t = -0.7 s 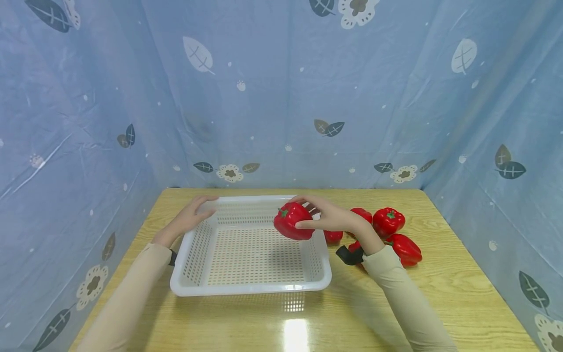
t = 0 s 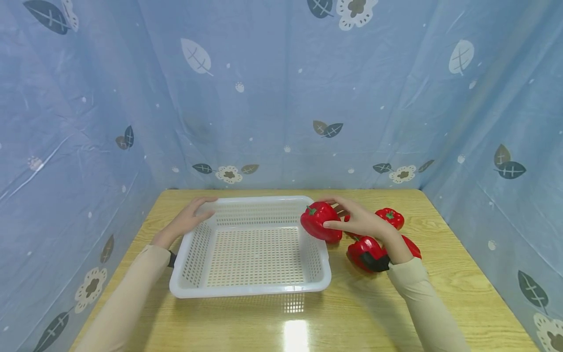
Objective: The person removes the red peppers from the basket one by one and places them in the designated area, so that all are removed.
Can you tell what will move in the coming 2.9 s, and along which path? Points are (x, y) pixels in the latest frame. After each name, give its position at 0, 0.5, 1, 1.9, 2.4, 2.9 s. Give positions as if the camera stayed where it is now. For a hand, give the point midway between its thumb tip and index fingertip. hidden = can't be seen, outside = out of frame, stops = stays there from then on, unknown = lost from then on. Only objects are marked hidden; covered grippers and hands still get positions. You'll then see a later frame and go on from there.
red bell pepper: (321, 222) (335, 225) (343, 235) (345, 253) (344, 259) (345, 262)
right hand: (324, 215) (340, 219) (347, 230) (345, 250) (343, 257) (343, 257)

